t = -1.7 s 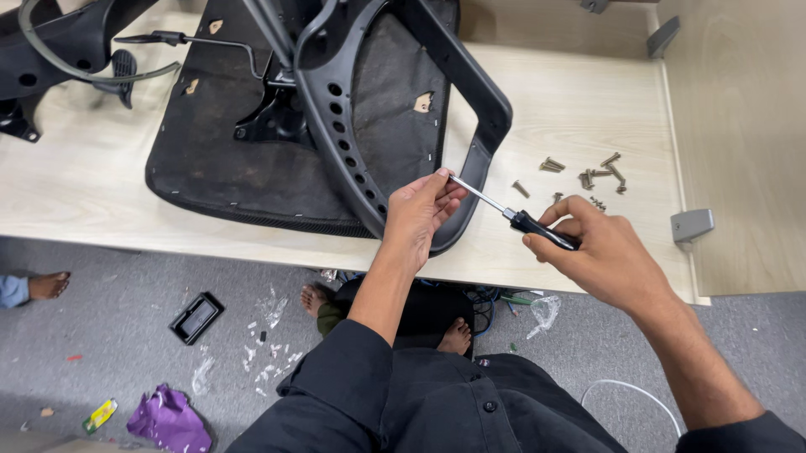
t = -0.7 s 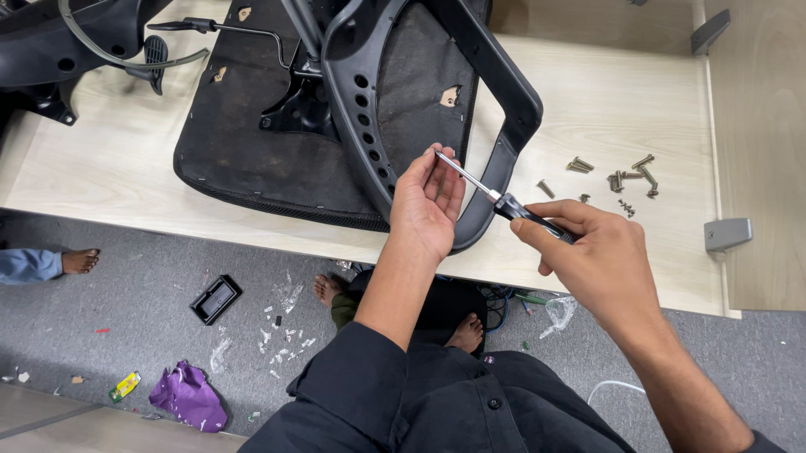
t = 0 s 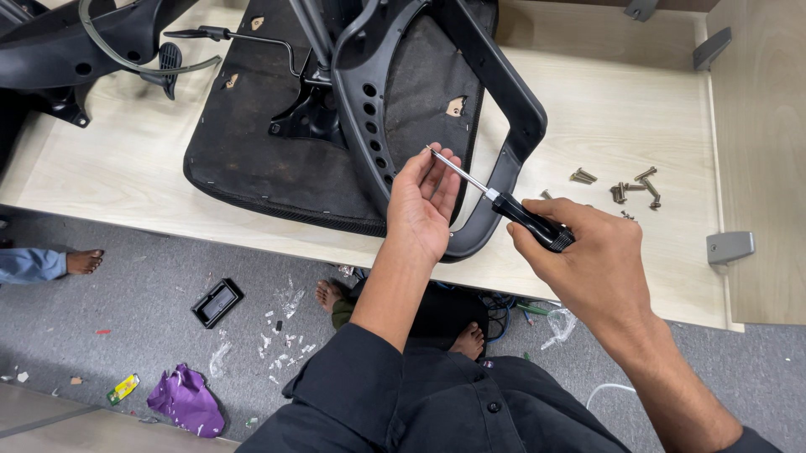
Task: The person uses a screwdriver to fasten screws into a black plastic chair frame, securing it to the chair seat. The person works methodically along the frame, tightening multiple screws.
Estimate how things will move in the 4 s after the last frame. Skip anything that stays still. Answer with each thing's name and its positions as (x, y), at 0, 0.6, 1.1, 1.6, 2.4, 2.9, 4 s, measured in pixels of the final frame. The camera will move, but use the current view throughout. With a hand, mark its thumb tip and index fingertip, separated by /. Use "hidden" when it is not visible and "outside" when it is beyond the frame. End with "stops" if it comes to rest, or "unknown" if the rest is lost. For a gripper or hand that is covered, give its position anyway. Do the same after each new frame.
black-handled screwdriver: (508, 206) (515, 207) (524, 207) (524, 208) (519, 200) (517, 195) (471, 159)
small screw: (428, 148) (438, 153) (447, 154) (442, 154) (437, 149) (435, 150) (394, 168)
left hand: (426, 151)/(437, 148) (433, 151)/(441, 156) (438, 153)/(440, 149) (435, 157)/(435, 149) (431, 150)/(435, 143) (428, 152)/(436, 147) (390, 175)/(385, 174)
right hand: (520, 228)/(532, 209) (532, 231)/(542, 210) (539, 233)/(549, 210) (541, 235)/(553, 212) (534, 224)/(540, 202) (533, 220)/(537, 195) (502, 174)/(503, 146)

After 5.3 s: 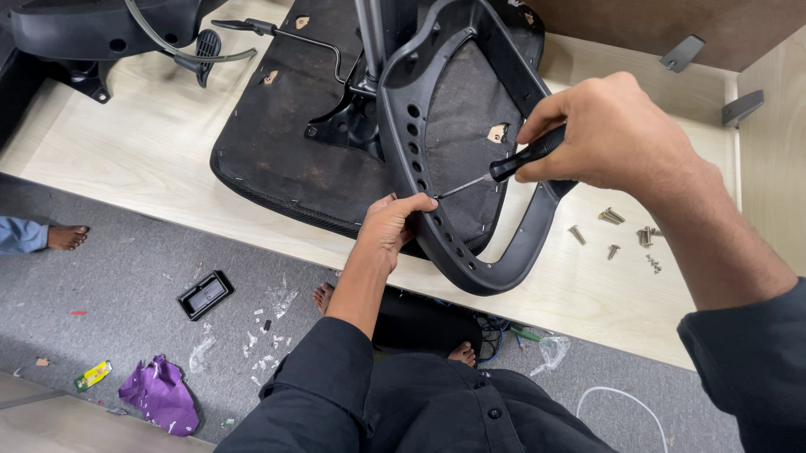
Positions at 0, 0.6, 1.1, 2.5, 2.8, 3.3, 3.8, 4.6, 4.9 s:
black-handled screwdriver: (502, 169) (501, 173) (503, 178) (509, 179) (501, 183) (503, 186) stops
left hand: (431, 202)/(423, 197) (431, 193)/(416, 197) (434, 193)/(419, 196) (427, 186)/(425, 198) stops
right hand: (529, 177)/(535, 139) (518, 165)/(544, 141) (518, 177)/(543, 148) (537, 178)/(549, 151) (527, 192)/(552, 148) (531, 188)/(570, 149) (537, 190)/(568, 164) (549, 210)/(557, 180) (540, 200)/(546, 175)

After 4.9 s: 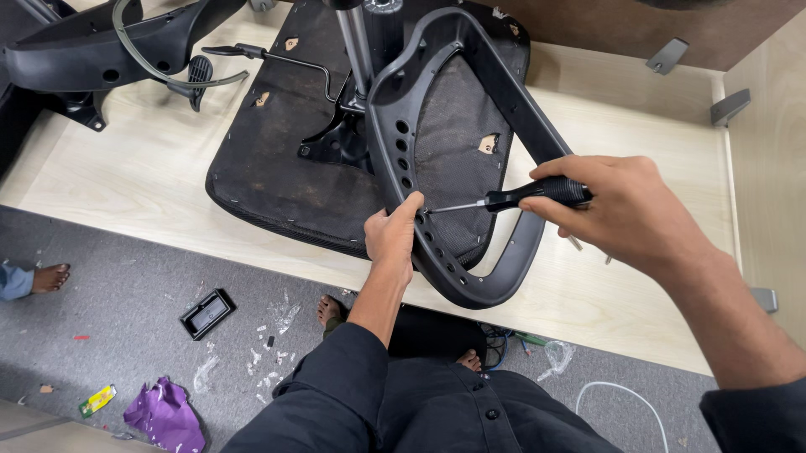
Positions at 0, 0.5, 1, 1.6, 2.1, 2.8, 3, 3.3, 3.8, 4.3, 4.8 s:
black-handled screwdriver: (497, 200) (493, 198) (496, 198) (496, 199) (490, 197) (483, 195) (488, 191) (483, 194) stops
right hand: (531, 210)/(536, 185) (532, 204)/(548, 187) (531, 195)/(539, 172) (530, 203)/(544, 178) (525, 214)/(527, 186) (513, 206)/(527, 177) (499, 207)/(504, 162) (500, 198)/(518, 172) (499, 201)/(512, 171) (506, 201)/(511, 166) (509, 209)/(513, 177)

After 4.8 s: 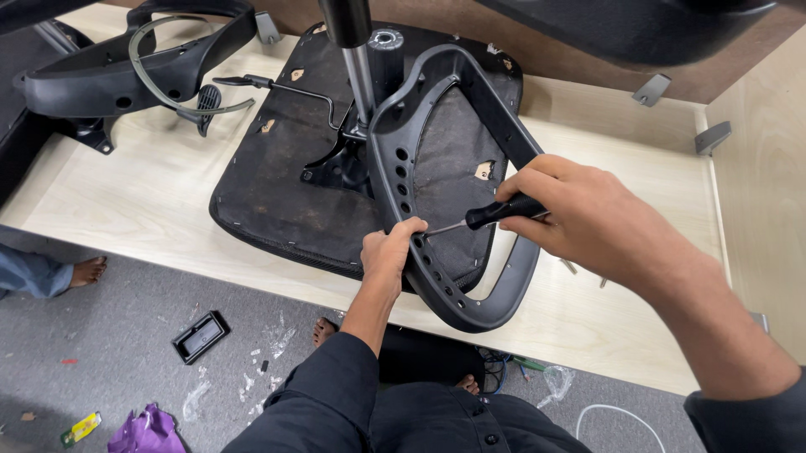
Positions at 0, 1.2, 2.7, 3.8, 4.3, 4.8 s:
right hand: (504, 232)/(507, 202) (496, 221)/(509, 189) (499, 227)/(489, 193) (502, 235)/(499, 189) (510, 222)/(530, 197) (492, 230)/(515, 203)

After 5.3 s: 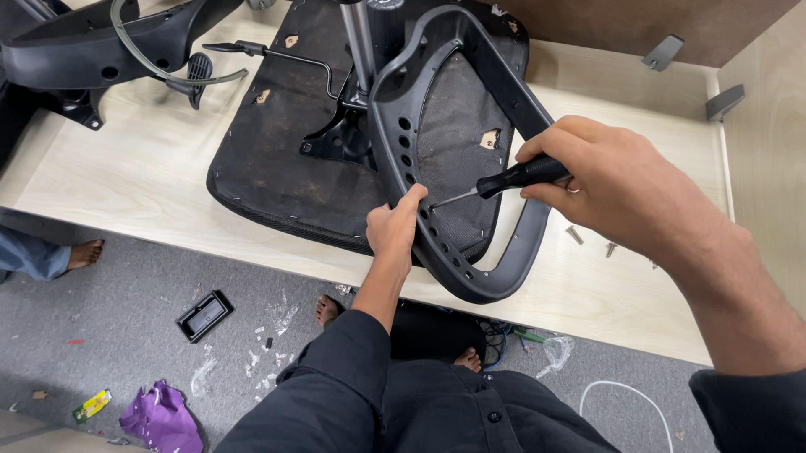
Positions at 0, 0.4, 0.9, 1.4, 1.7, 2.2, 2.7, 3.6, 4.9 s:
right hand: (528, 197)/(529, 161) (502, 202)/(517, 145) (513, 189)/(539, 184) (482, 197)/(503, 153) (510, 207)/(502, 170) (496, 212)/(502, 165) (508, 188)/(540, 181) (513, 199)/(508, 165) (535, 207)/(527, 181)

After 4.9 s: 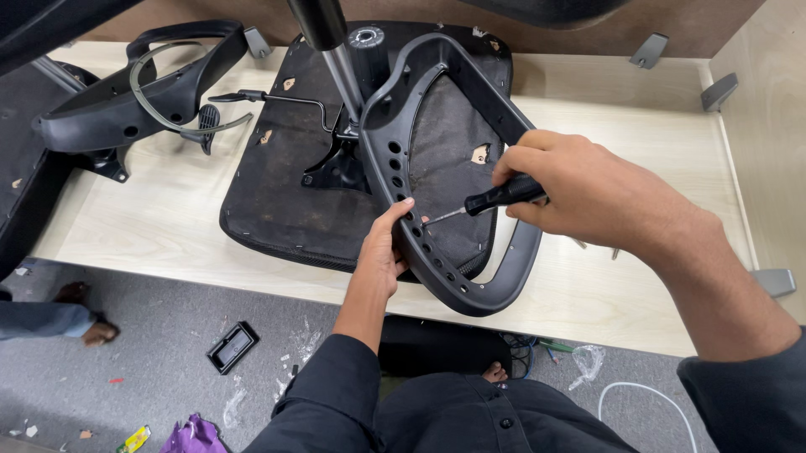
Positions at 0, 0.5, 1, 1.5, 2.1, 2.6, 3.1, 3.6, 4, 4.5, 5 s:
black-handled screwdriver: (476, 204) (487, 212) (484, 205) (456, 208) (456, 233) (455, 237) (446, 248) (443, 250) (439, 252) (445, 242) (436, 233)
black plastic armrest frame: (401, 190) (400, 192) (391, 191) (409, 172) (409, 183) (408, 189) (406, 204) (401, 203) (397, 206) (396, 199) (387, 195)
left hand: (409, 205)/(412, 216) (396, 195)/(413, 214) (355, 191)/(410, 207) (400, 197)/(430, 197) (406, 171)/(425, 165) (359, 167)/(416, 172) (400, 193)/(413, 185) (400, 193)/(407, 196) (396, 195)/(401, 196) (390, 181)/(405, 196) (422, 234)/(420, 233)
right hand: (518, 212)/(510, 189) (529, 219)/(530, 191) (484, 240)/(511, 244) (435, 265)/(480, 231) (464, 290)/(482, 248) (463, 295)/(476, 244) (452, 301)/(465, 255) (442, 306)/(462, 268) (437, 306)/(457, 267) (444, 306)/(456, 272) (432, 299)/(444, 275)

